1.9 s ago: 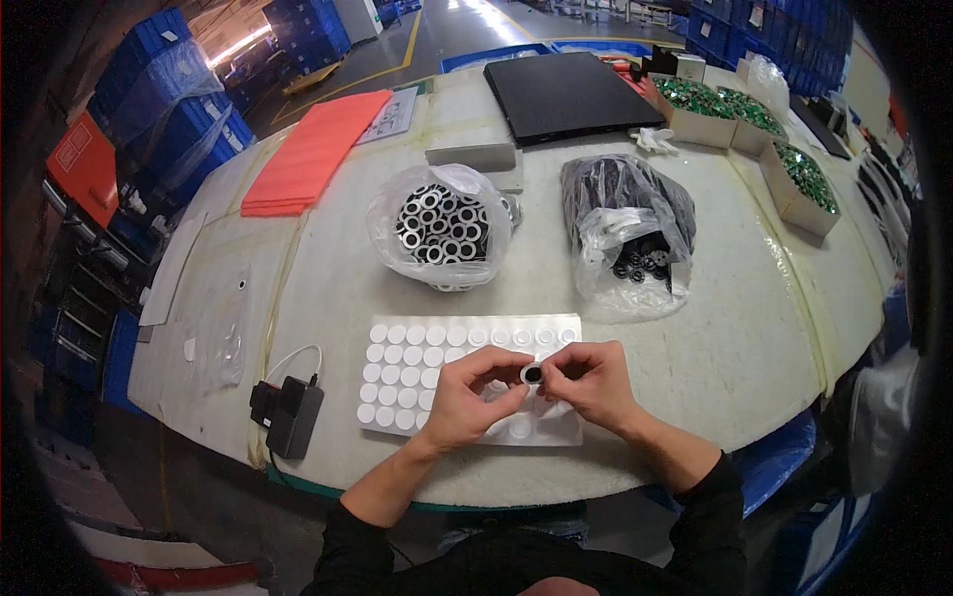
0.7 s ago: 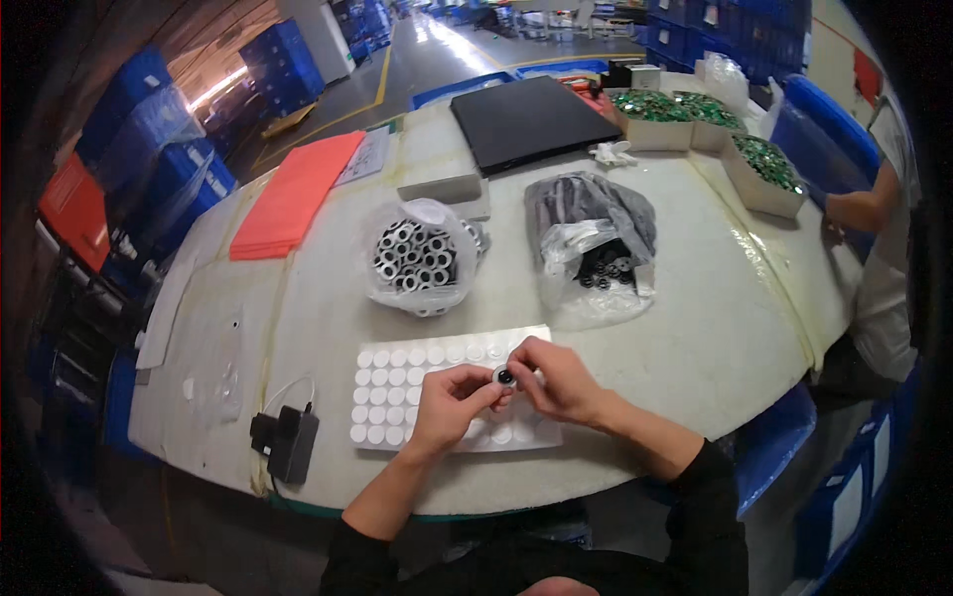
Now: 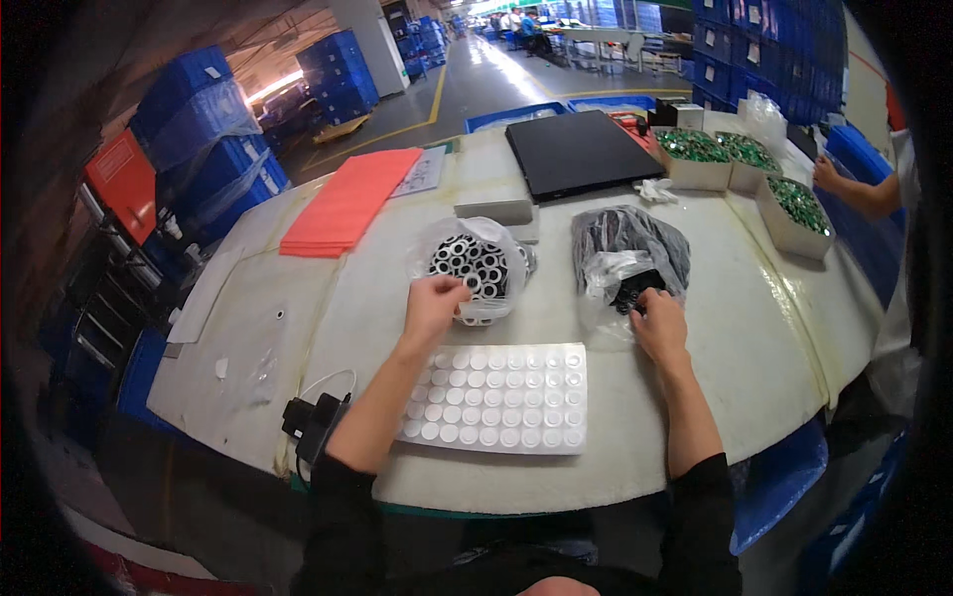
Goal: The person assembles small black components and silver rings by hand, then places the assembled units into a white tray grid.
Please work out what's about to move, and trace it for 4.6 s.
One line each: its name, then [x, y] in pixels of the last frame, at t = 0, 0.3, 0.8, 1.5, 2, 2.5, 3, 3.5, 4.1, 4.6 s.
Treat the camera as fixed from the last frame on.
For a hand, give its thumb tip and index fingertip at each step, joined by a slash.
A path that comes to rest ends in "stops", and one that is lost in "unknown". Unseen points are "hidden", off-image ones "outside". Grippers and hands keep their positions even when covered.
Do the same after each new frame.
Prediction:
small black disc: hidden hidden [583, 329] [555, 358] [548, 363] [534, 377] [536, 379] [536, 395] [538, 403] [537, 389]
white adhesive ring: hidden hidden hidden hidden [463, 367] [533, 383] [534, 382] [536, 393] [538, 404] [536, 390]
left hand: [467, 291]/[469, 294] [445, 253]/[438, 255] [434, 387]/[434, 381] [469, 398]/[468, 393] [462, 369]/[461, 367] [524, 380]/[524, 373] [527, 379]/[525, 373] [527, 393]/[529, 383] [533, 403]/[533, 376] [523, 385]/[530, 384]
right hand: [634, 314]/[643, 306] [634, 316]/[642, 307] [589, 335]/[594, 333] [563, 363]/[567, 358] [560, 364]/[558, 359] [549, 378]/[544, 378] [546, 385]/[542, 379] [546, 396]/[547, 397] [546, 398]/[551, 393] [546, 378]/[543, 383]

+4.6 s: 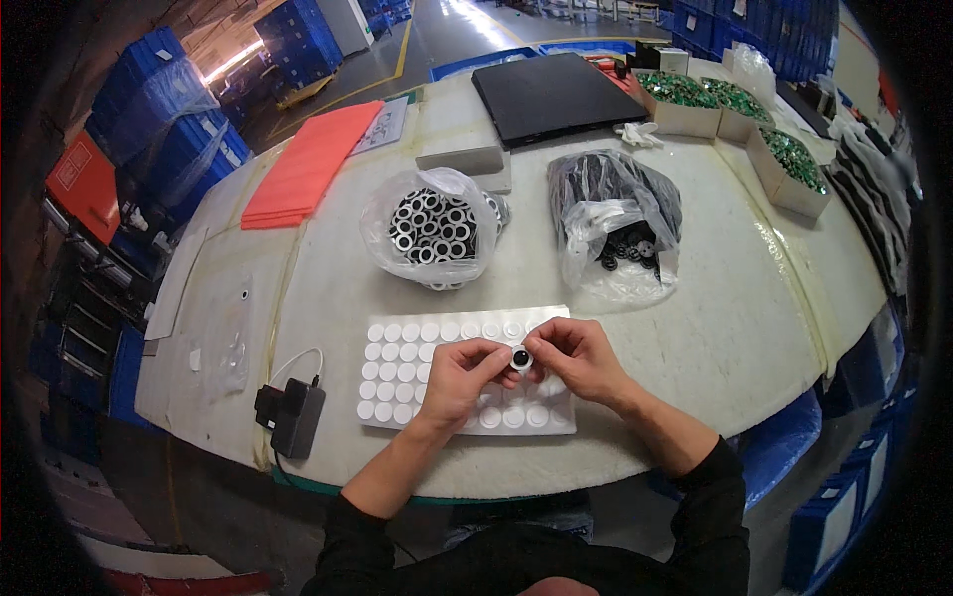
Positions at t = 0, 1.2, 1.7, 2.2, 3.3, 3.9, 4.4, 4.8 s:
small black disc: hidden hidden [557, 301] [553, 305] [527, 338] [518, 340] [525, 349] [525, 369]
white adhesive ring: hidden hidden hidden hidden [523, 346] [516, 343] [525, 346] [525, 366]
left hand: [506, 354]/[514, 352] [410, 201]/[408, 211] [437, 357]/[434, 348] [454, 342]/[447, 336] [512, 357]/[513, 349] [514, 352]/[512, 336] [512, 353]/[516, 343] [515, 366]/[521, 355]
right hand: [531, 346]/[528, 350] [620, 259]/[622, 248] [565, 304]/[561, 297] [563, 307]/[558, 300] [538, 342]/[529, 338] [532, 354]/[523, 341] [536, 357]/[532, 351] [533, 367]/[534, 363]

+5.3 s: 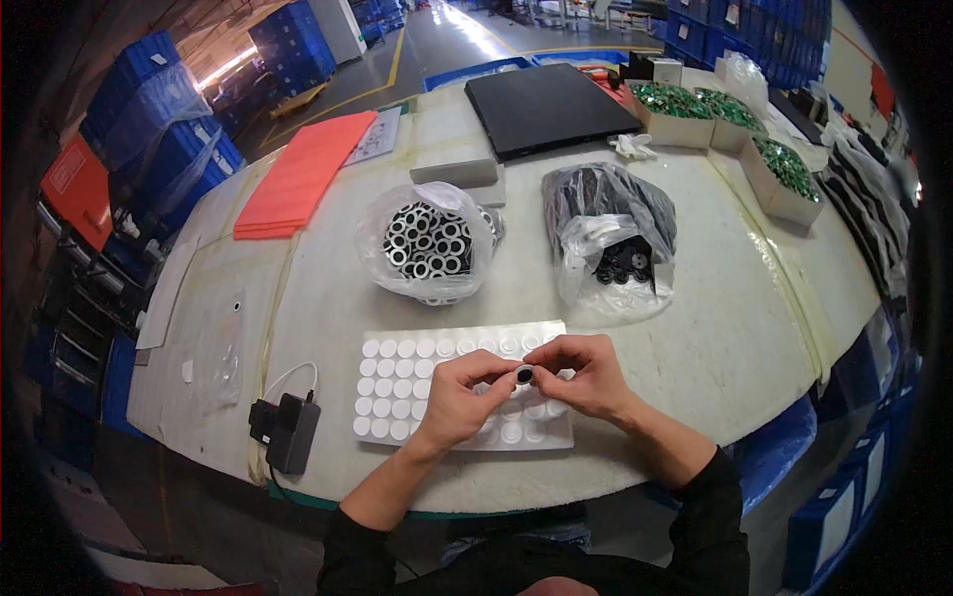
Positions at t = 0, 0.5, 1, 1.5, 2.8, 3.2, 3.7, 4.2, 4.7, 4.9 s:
small black disc: hidden hidden hidden hidden hidden hidden hidden [559, 320] [529, 365] [516, 371]
white adhesive ring: hidden hidden hidden hidden hidden hidden hidden hidden [405, 405] [453, 381]
left hand: [516, 378]/[519, 368] [506, 364]/[510, 361] [513, 374]/[517, 371] [515, 376]/[515, 364] [413, 239]/[415, 243] [399, 210]/[389, 213] [401, 351]/[400, 341] [423, 442]/[420, 428] [398, 404]/[397, 404] [446, 379]/[446, 372]
right hand: [534, 370]/[532, 363] [529, 368]/[520, 364] [530, 376]/[524, 371] [531, 373]/[522, 358] [628, 278]/[625, 272] [616, 282]/[621, 271] [617, 270]/[612, 268] [566, 319]/[562, 306] [540, 368]/[536, 360] [531, 370]/[526, 367]

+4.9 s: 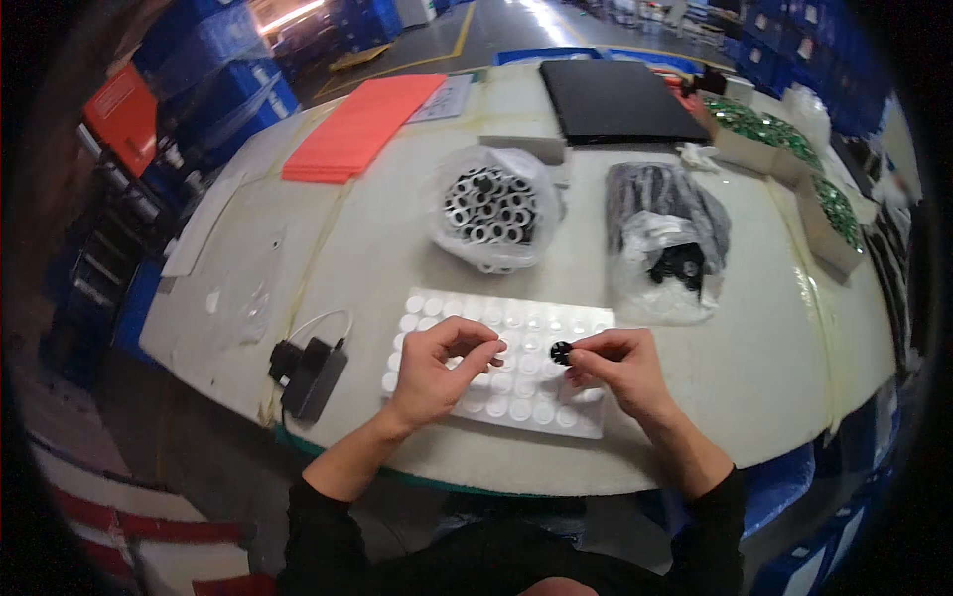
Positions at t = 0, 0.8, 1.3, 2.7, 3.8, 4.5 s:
white adhesive ring: [500, 352] [565, 349] [568, 351] [570, 355] hidden hidden
left hand: [494, 348]/[494, 341] [557, 346]/[557, 336] [557, 348]/[562, 337] [559, 354]/[564, 348] [478, 173]/[470, 175] [450, 349]/[448, 340]
right hand: [577, 355]/[571, 351] [578, 353]/[570, 344] [582, 350]/[575, 346] [578, 357]/[572, 345] [684, 283]/[685, 276] [672, 271]/[671, 269]

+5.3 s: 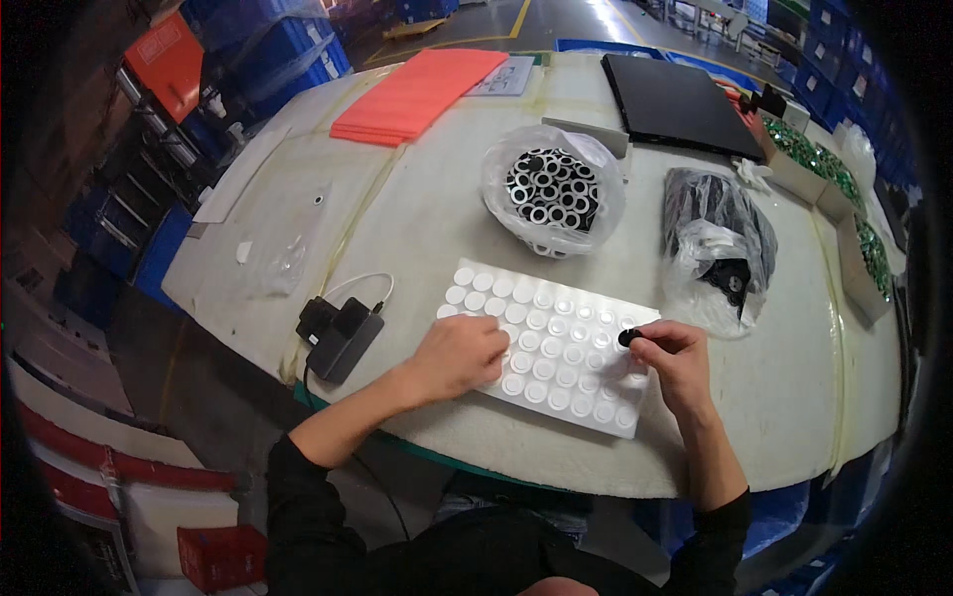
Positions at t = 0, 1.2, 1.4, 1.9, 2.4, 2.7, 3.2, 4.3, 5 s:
small black disc: [628, 337] [610, 346] [610, 351] [609, 359] [608, 376] [612, 353] [595, 336] hidden hidden
white adhesive ring: hidden [608, 349] [610, 351] [609, 359] [608, 374] [612, 353] [595, 336] hidden hidden
small black disc: hidden hidden hidden hidden hidden hidden hidden [700, 281] [632, 329]
left hand: [494, 357]/[491, 350] [598, 345]/[598, 337] [599, 344]/[603, 337] [602, 361]/[607, 351] [594, 373]/[609, 364] [601, 353]/[608, 344] [585, 326]/[587, 325] [504, 334]/[502, 322] [490, 307]/[492, 305]
right hand: [634, 345]/[633, 334] [620, 354]/[611, 345] [621, 354]/[613, 350] [617, 363]/[612, 365] [614, 369]/[618, 368] [615, 360]/[615, 352] [639, 330]/[628, 327] [698, 293]/[703, 276] [636, 340]/[634, 325]

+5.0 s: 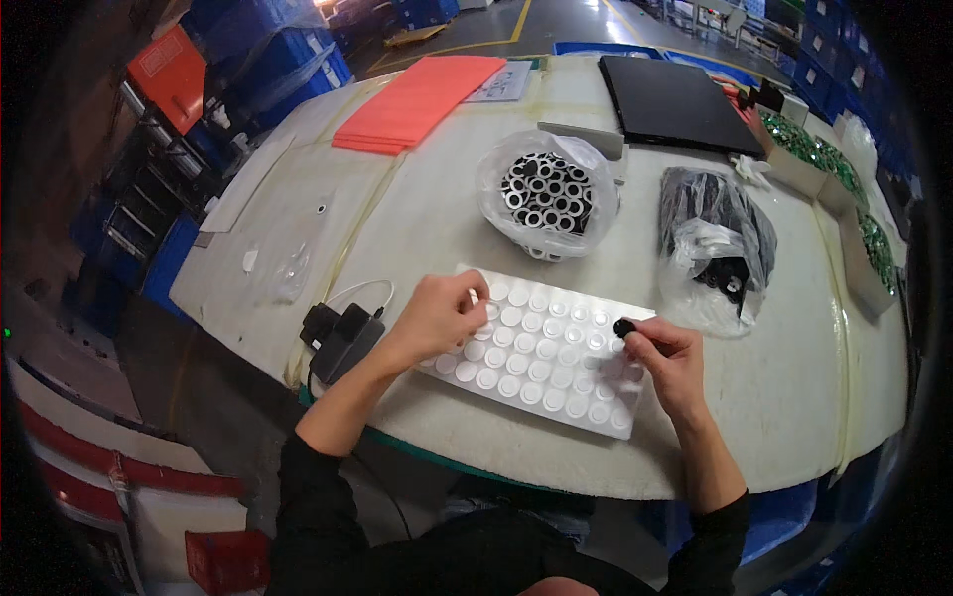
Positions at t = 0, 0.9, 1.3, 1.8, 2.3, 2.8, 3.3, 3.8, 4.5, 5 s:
small black disc: [624, 328] [601, 340] [603, 349] [603, 363] hidden hidden hidden hidden hidden hidden
white adhesive ring: hidden [599, 343] [603, 349] [603, 361] hidden hidden hidden hidden hidden hidden
small black disc: hidden hidden hidden hidden hidden hidden hidden hidden [717, 268] [621, 314]
left hand: [482, 310]/[484, 308] [592, 339]/[590, 333] [593, 346]/[596, 335] [594, 366]/[606, 355] [589, 377]/[607, 340] [527, 186]/[525, 178] [524, 194]/[513, 192] [502, 320]/[500, 309] [502, 322]/[497, 316] [552, 300]/[551, 301]
right hand: [628, 339]/[626, 324] [611, 350]/[603, 337] [614, 350]/[607, 345] [610, 366]/[608, 366] [601, 369]/[612, 372] [717, 280]/[715, 286] [711, 282]/[722, 271] [709, 278]/[721, 276] [716, 274]/[722, 268] [635, 322]/[631, 320]

